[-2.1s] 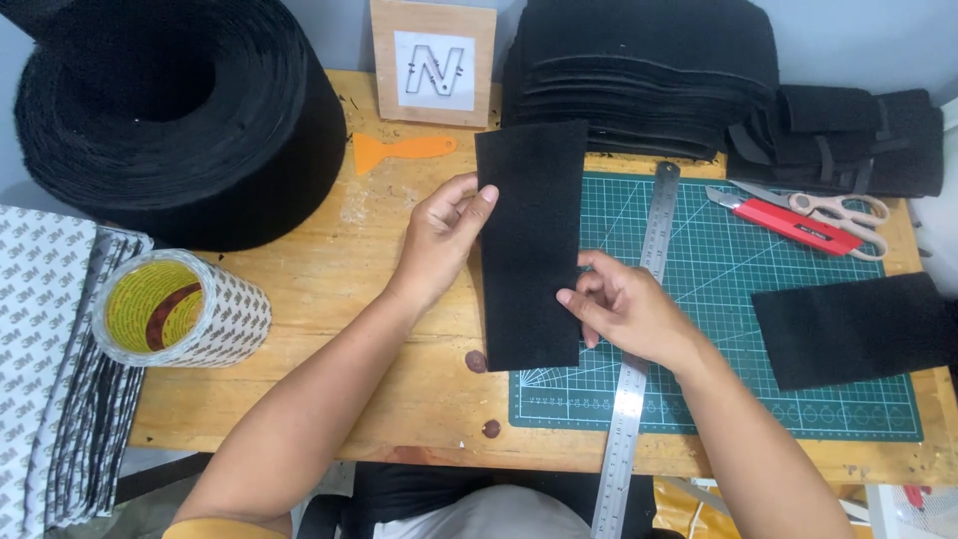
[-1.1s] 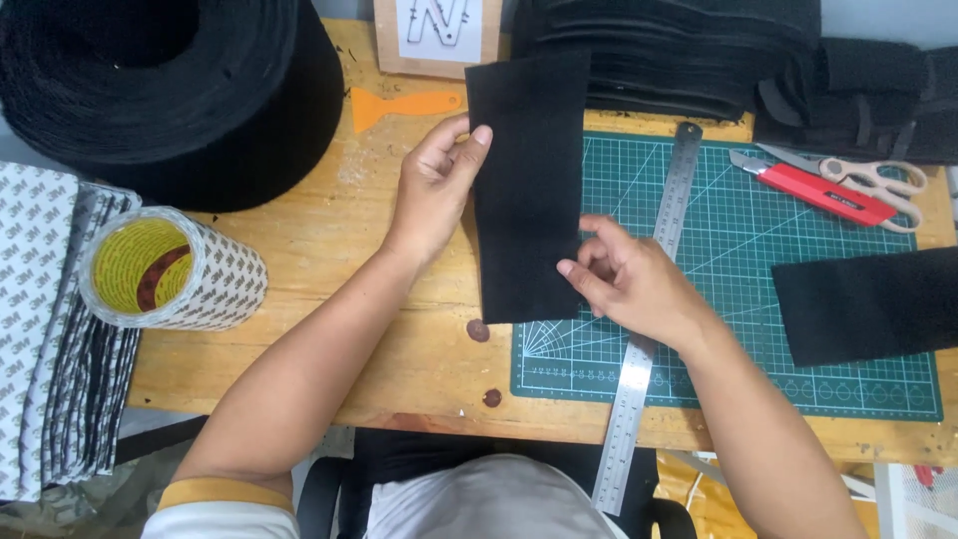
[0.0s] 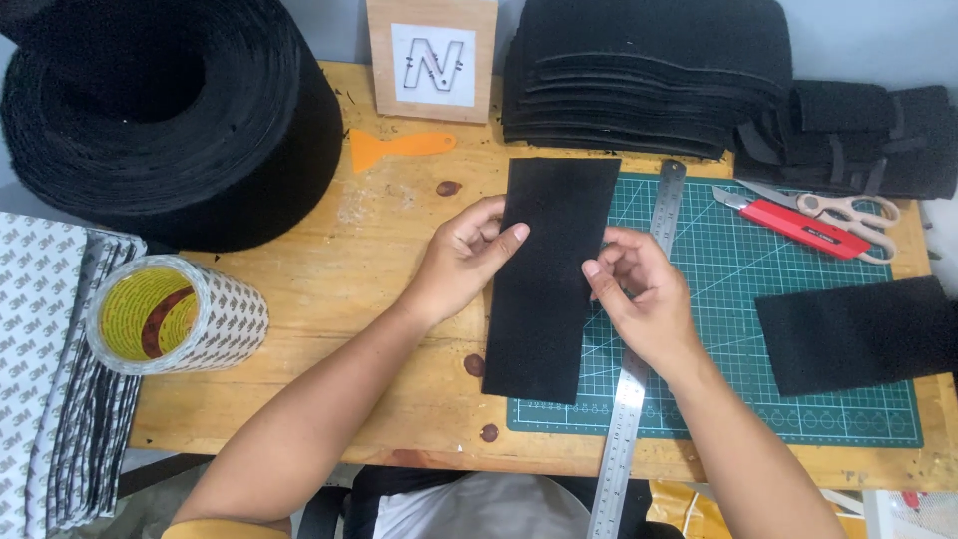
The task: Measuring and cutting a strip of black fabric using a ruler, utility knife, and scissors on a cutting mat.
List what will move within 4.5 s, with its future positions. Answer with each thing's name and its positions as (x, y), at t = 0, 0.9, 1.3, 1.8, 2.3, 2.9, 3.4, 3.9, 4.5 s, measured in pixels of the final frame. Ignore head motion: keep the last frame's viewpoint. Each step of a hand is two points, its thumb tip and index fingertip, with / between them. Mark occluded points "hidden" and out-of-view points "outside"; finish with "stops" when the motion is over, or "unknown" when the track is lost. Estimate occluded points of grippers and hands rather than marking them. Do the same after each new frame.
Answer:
black fabric strip: (545, 279) (540, 298) (544, 310) (555, 317) (550, 313) (548, 300) (565, 292) (569, 294) (565, 282)
left hand: (520, 229)/(527, 203) (512, 220)/(523, 203) (516, 233)/(528, 218) (534, 250)/(545, 224) (533, 247)/(543, 228) (526, 238)/(536, 218) (528, 254)/(527, 228) (530, 255)/(535, 212) (530, 258)/(532, 195)
right hand: (591, 268)/(599, 234) (647, 244)/(628, 287) (626, 255)/(629, 215) (617, 255)/(619, 244) (649, 233)/(634, 232) (604, 260)/(617, 222) (612, 253)/(615, 240) stops

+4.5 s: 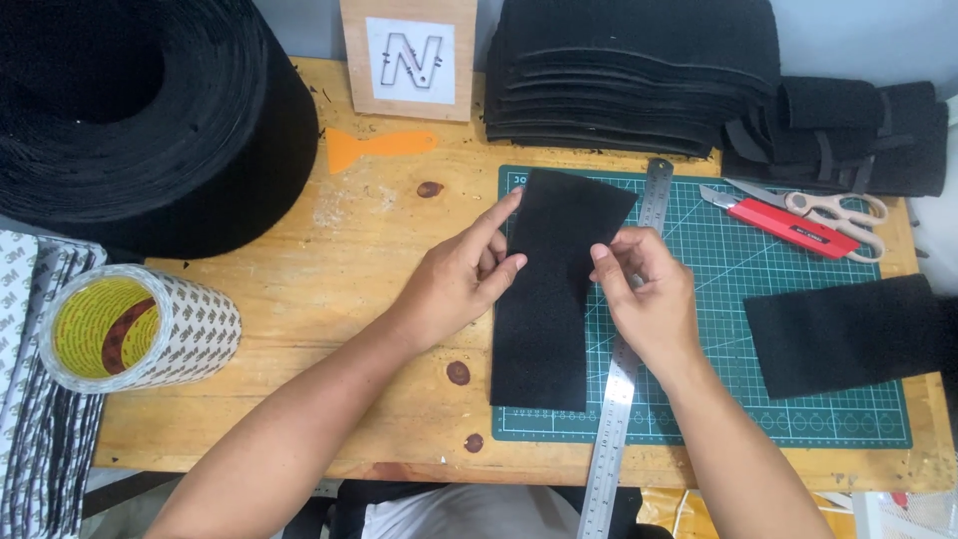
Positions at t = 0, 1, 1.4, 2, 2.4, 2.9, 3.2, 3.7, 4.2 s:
black fabric strip: (551, 287) (506, 306) (501, 302) (502, 300) (500, 297) (500, 295) (501, 298) (510, 317) (599, 245)
beige-handled scissors: (802, 204) (802, 204) (802, 206) (808, 208) (833, 210) (784, 206) (734, 202) (638, 201) (785, 187)
left hand: (514, 263)/(515, 197) (499, 234)/(499, 221) (494, 223)/(483, 225) (491, 225)/(478, 227) (488, 223)/(476, 223) (488, 222)/(477, 219) (492, 227)/(483, 224) (510, 252)/(513, 237) (520, 294)/(529, 279)
right hand: (602, 253)/(601, 245) (713, 222)/(711, 208) (860, 228)/(839, 205) (835, 251)/(833, 198) (868, 256)/(879, 198) unknown

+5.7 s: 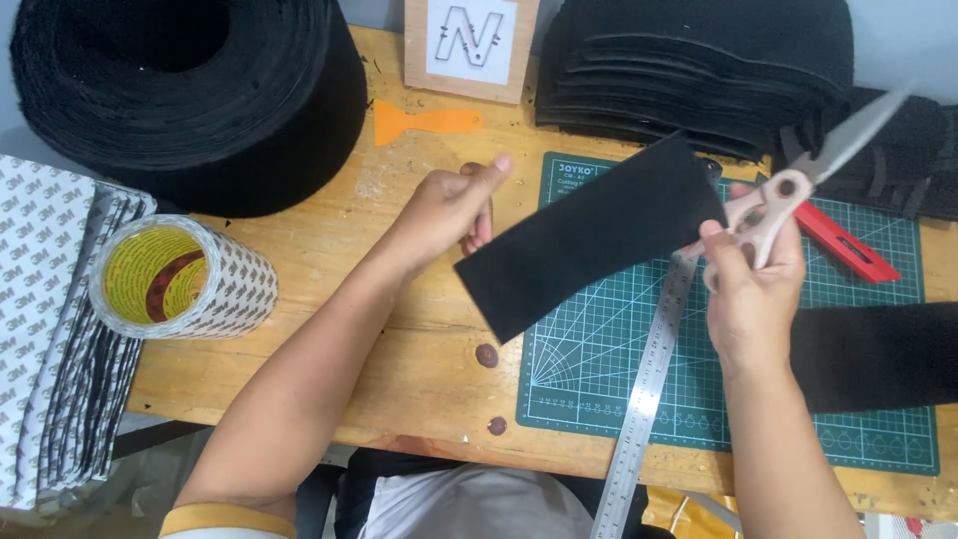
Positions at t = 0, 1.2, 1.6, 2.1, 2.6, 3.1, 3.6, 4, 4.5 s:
black fabric strip: (596, 235) (511, 337) (510, 351) (500, 321) (500, 317) (499, 319) (494, 311) (496, 322) (496, 322)
beige-handled scissors: (786, 190) (650, 241) (644, 251) (656, 214) (629, 246) (618, 248) (633, 243) (627, 235) (604, 244)
left hand: (506, 163)/(492, 237) (573, 265)/(577, 253) (574, 269)/(589, 247) (556, 225)/(563, 205) (552, 223)/(561, 201) (555, 224)/(564, 205) (535, 217)/(523, 176) (570, 268)/(578, 215) (568, 252)/(573, 229)
right hand: (709, 227)/(739, 190) (612, 267)/(623, 235) (605, 273)/(624, 236) (667, 287)/(637, 217) (640, 313)/(618, 267) (630, 317)/(612, 269) (664, 306)/(625, 271) (607, 287)/(663, 207) (624, 276)/(648, 218)

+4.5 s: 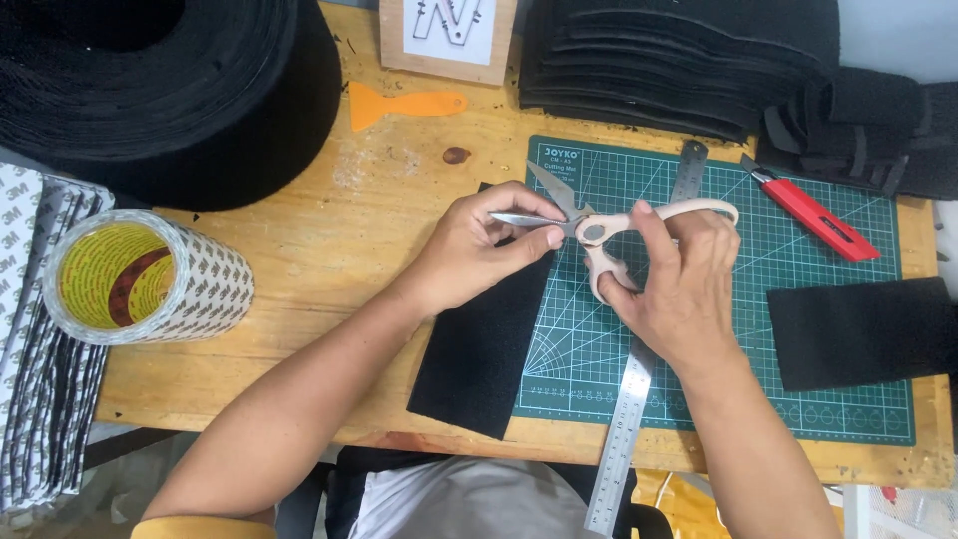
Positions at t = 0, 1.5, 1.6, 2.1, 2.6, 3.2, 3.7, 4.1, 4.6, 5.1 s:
beige-handled scissors: (593, 231) (573, 260) (571, 260) (597, 242) (573, 251) (570, 239) (571, 241) (570, 238) (644, 192) (638, 193)
left hand: (557, 240)/(562, 216) (539, 258)/(546, 256) (536, 255)/(548, 253) (524, 201)/(506, 229) (557, 255)/(552, 235) (544, 224)/(545, 235) (534, 229)/(544, 232) (546, 224)/(538, 232) (514, 187)/(493, 202) (532, 242)/(540, 193)
right hand: (612, 263)/(637, 203) (592, 277)/(602, 216) (589, 280)/(600, 218) (582, 277)/(635, 208) (596, 275)/(610, 216) (613, 260)/(611, 215) (610, 263)/(612, 216) (609, 262)/(613, 215) (624, 251)/(673, 192) (613, 255)/(641, 202)

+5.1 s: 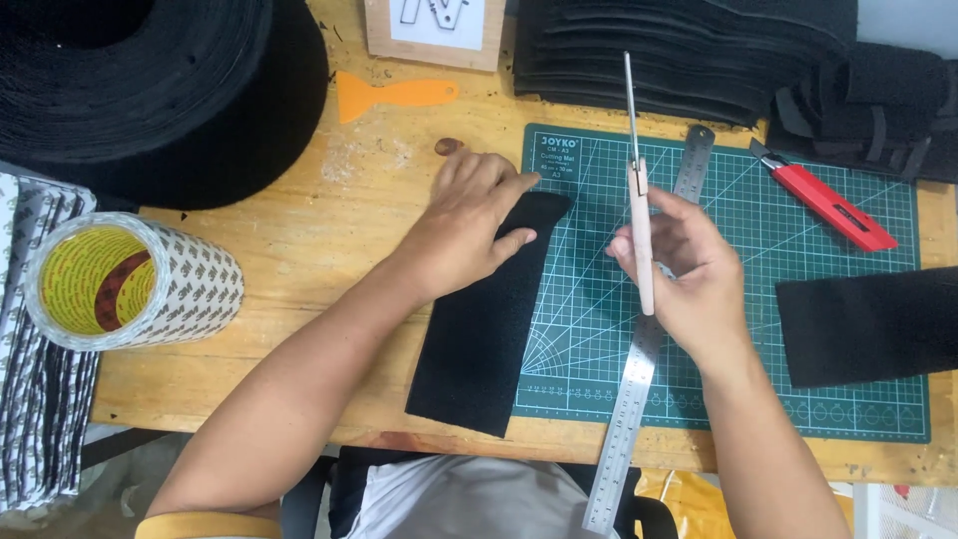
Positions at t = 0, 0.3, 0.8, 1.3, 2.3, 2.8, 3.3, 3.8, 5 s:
black fabric strip: (485, 310) (497, 325) (560, 348) (555, 334) (493, 315) (492, 316) (492, 317) (497, 315) (485, 320)
beige-handled scissors: (638, 183) (628, 182) (670, 172) (695, 160) (613, 241) (609, 242) (607, 240) (604, 232) (583, 240)
left hand: (527, 235)/(535, 184) (553, 252)/(573, 212) (558, 253)/(561, 161) (589, 276)/(600, 227) (540, 214)/(555, 197) (542, 216)/(554, 200) (542, 215)/(554, 201) (540, 210)/(556, 196) (543, 222)/(538, 213)
right hand: (611, 248)/(641, 192) (601, 249)/(631, 187) (619, 235)/(663, 182) (630, 226)/(682, 180) (633, 320)/(605, 253) (622, 320)/(601, 251) (617, 316)/(598, 250) (615, 309)/(595, 248) (576, 311)/(588, 235)

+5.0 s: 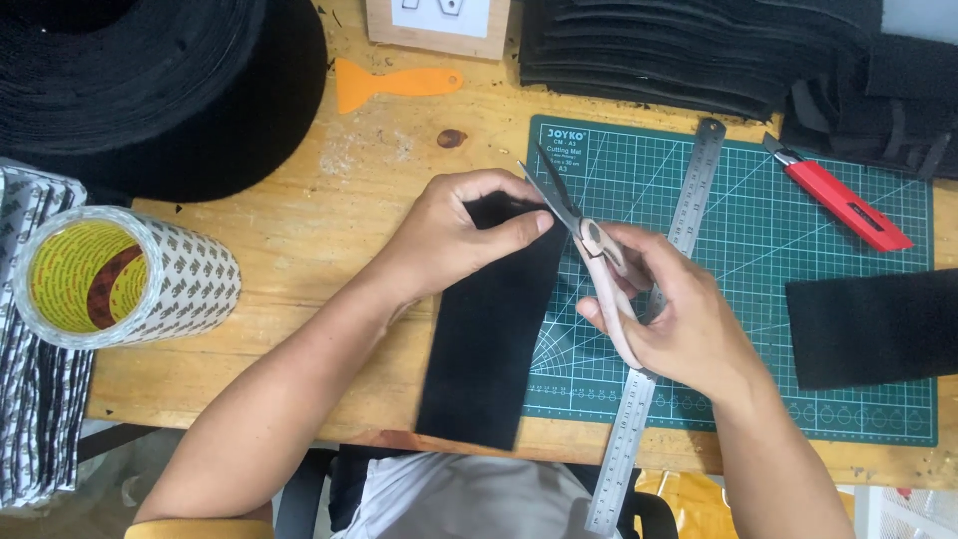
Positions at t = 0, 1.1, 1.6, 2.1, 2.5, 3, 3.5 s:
black fabric strip: (488, 322) (482, 327) (483, 328) (477, 331) (474, 332) (473, 340) (471, 341)
beige-handled scissors: (590, 240) (582, 245) (578, 244) (576, 247) (575, 247) (583, 258) (593, 255)
left hand: (549, 221)/(544, 212) (550, 231)/(558, 223) (548, 227)/(557, 225) (547, 231)/(553, 227) (549, 229)/(549, 226) (554, 245)/(555, 235) (554, 241)/(550, 234)
right hand: (581, 313)/(595, 235) (573, 325)/(589, 235) (569, 322)/(585, 237) (567, 322)/(578, 241) (572, 320)/(578, 240) (598, 340)/(575, 262) (604, 341)/(589, 254)

